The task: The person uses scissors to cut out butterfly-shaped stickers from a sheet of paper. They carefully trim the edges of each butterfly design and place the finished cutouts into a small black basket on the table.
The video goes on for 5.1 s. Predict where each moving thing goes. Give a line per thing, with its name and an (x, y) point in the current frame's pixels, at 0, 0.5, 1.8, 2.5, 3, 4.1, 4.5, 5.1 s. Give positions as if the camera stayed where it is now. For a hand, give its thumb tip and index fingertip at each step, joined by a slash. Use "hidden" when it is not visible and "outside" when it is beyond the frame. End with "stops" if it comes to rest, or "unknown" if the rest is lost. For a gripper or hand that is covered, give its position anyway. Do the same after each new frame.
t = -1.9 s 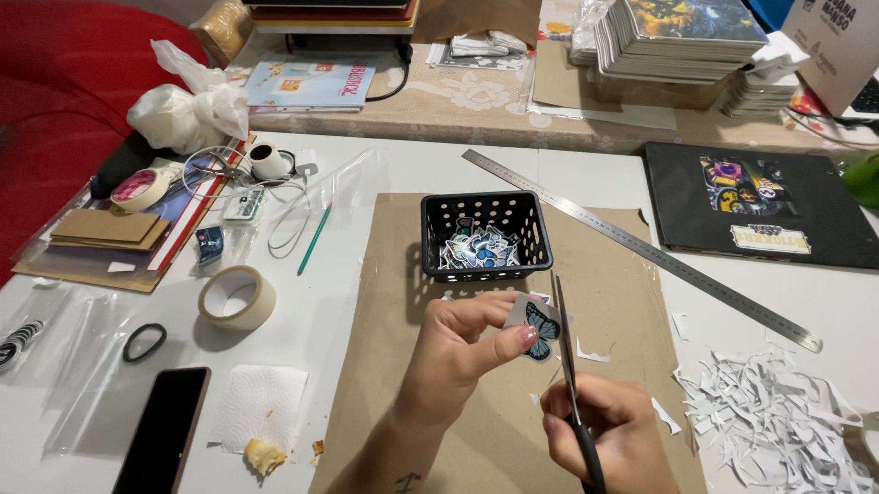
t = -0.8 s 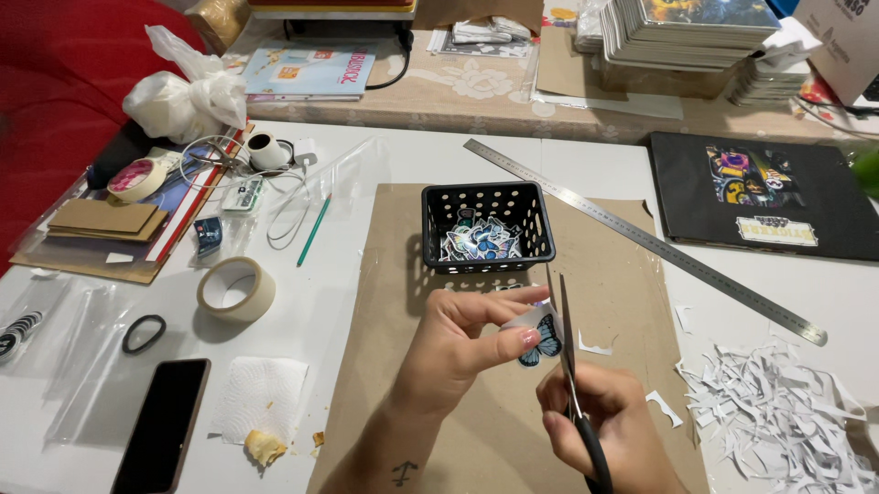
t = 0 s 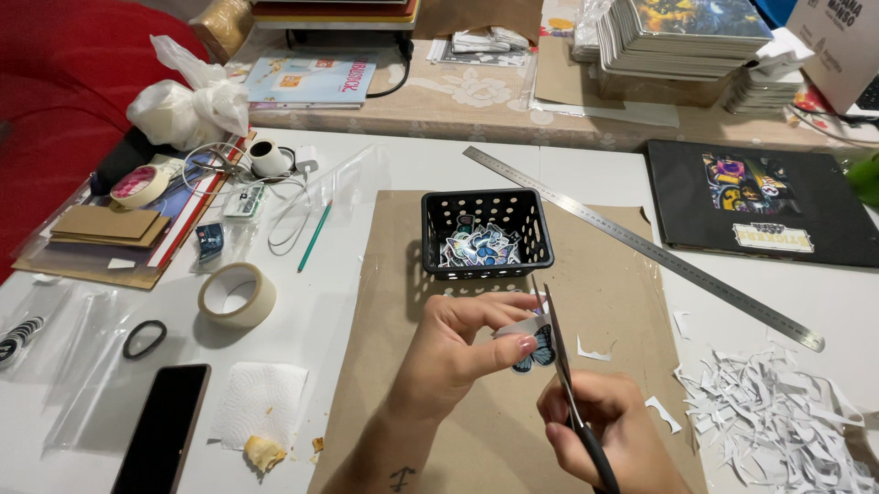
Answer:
blue butterfly sticker: (533, 346) (534, 350) (542, 352) (526, 323) (535, 313) (541, 317) (542, 318) (543, 326)
left hand: (534, 345)/(529, 341) (538, 349)/(532, 348) (542, 349)/(545, 339) (529, 315)/(535, 318) (540, 332)/(529, 341) (546, 336)/(536, 344) (541, 334)/(531, 339) (539, 335)/(536, 344)

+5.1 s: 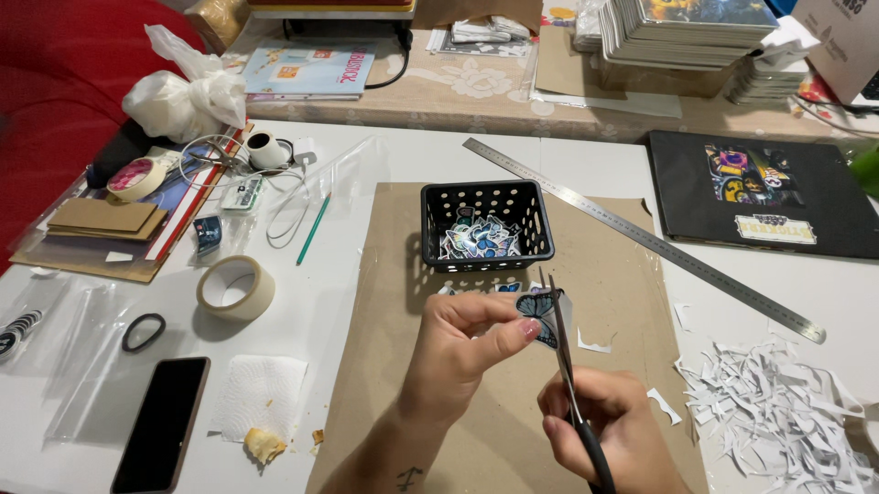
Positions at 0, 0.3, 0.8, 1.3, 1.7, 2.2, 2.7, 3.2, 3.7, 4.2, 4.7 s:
black-handled scissors: (571, 391) (571, 390) (574, 388) (574, 388) (572, 391) (575, 391) (577, 387) (579, 381) (577, 380) (579, 380) (583, 374)
blue butterfly sticker: (543, 317) (547, 325) (551, 329) (551, 330) (550, 340) (555, 343) (561, 343) stops
left hand: (539, 326)/(535, 334) (542, 334)/(543, 330) (546, 338)/(548, 334) (543, 337)/(545, 332) (539, 329)/(542, 318) (546, 335)/(547, 330) (552, 338)/(554, 333) (554, 338)/(556, 334) (552, 341)/(554, 337) (557, 348)/(556, 343) (553, 340)/(557, 337)
right hand: (546, 420)/(563, 429) (549, 418)/(561, 423) (547, 412)/(563, 418) (552, 418)/(560, 425) (550, 420)/(561, 427) (548, 416)/(561, 422) (543, 411)/(568, 422) (549, 410)/(565, 419) (546, 408)/(557, 415) (548, 402)/(558, 405) (552, 401)/(561, 406)

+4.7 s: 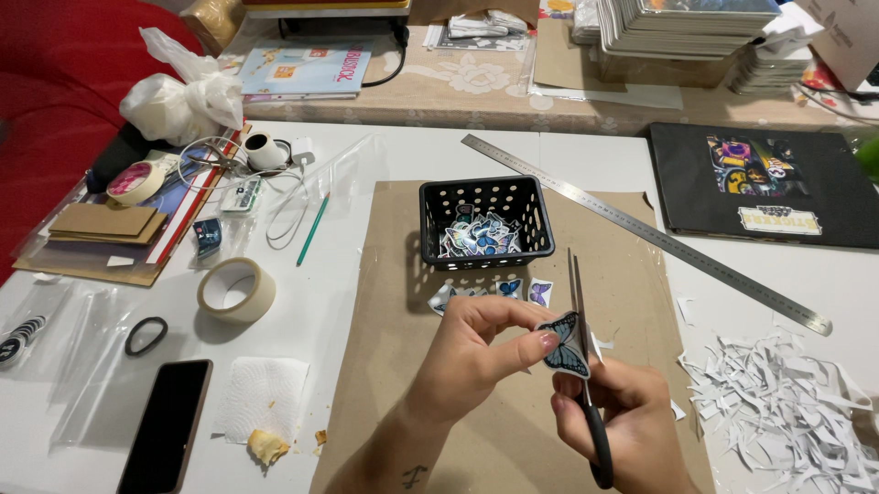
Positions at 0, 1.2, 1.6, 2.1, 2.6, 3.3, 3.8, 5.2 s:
black-handled scissors: (585, 370) (603, 358) (563, 373) (640, 347) (625, 346) (618, 347) (559, 284) (612, 293)
blue butterfly sticker: (564, 344) (503, 294) (514, 218) hidden hidden hidden hidden hidden
small pastry crumb: (321, 438) (321, 438) (321, 438) (321, 438) (321, 438) (332, 437) (340, 437) hidden
left hand: (554, 338)/(557, 334) (510, 293)/(503, 296) (512, 219)/(507, 218) (478, 230)/(473, 217) (265, 449)/(253, 421) (321, 449)/(322, 447) (342, 447)/(338, 446) unknown
right hand: (554, 399)/(563, 404) (579, 364)/(571, 372) (539, 376)/(542, 380) (623, 339)/(623, 338) (604, 341)/(611, 339) (592, 344)/(599, 341) (538, 296)/(547, 294) (567, 293)/(590, 291)

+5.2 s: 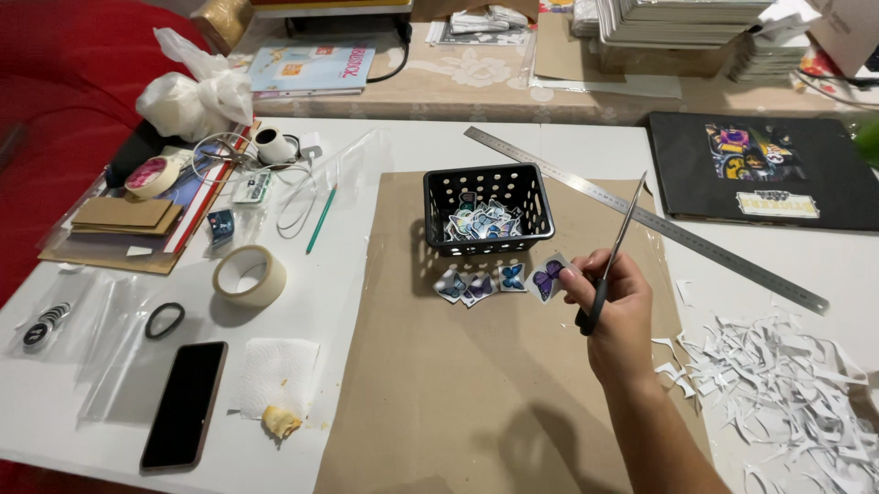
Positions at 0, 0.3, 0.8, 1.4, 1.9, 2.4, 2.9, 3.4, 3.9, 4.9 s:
black-handled scissors: (606, 272) (620, 285) (667, 295) (639, 303) (662, 295) (594, 322) (562, 330) (569, 330) (571, 328) (556, 353)
purple butterfly sticker: (548, 279) (547, 298) (579, 302) (562, 297) (579, 294) (536, 277) (531, 276) (537, 281) (541, 281) (526, 279)
right hand: (563, 273)/(585, 270) (569, 296)/(598, 292) (610, 303)/(641, 297) (584, 324)/(617, 318) (602, 313)/(639, 312) (537, 355)/(557, 318) (520, 349)/(536, 356) (524, 344)/(546, 357) (531, 343)/(552, 357) (531, 372)/(538, 373)

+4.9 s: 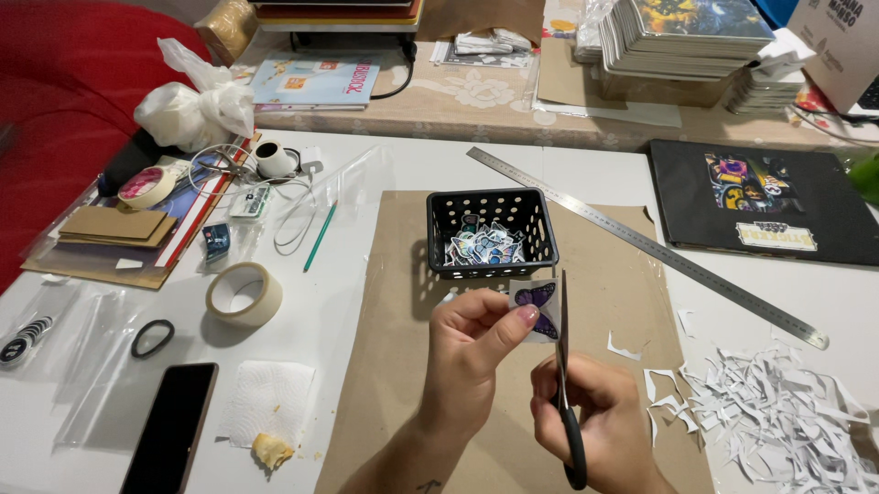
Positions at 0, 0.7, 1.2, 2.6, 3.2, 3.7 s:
purple butterfly sticker: (536, 310) (535, 318) (537, 322) (545, 337) (548, 339) (558, 337)
left hand: (534, 312)/(529, 323) (533, 319)/(531, 319) (536, 324)/(532, 329) (535, 324)/(533, 322) (535, 327)/(536, 324) (545, 335)/(546, 334)

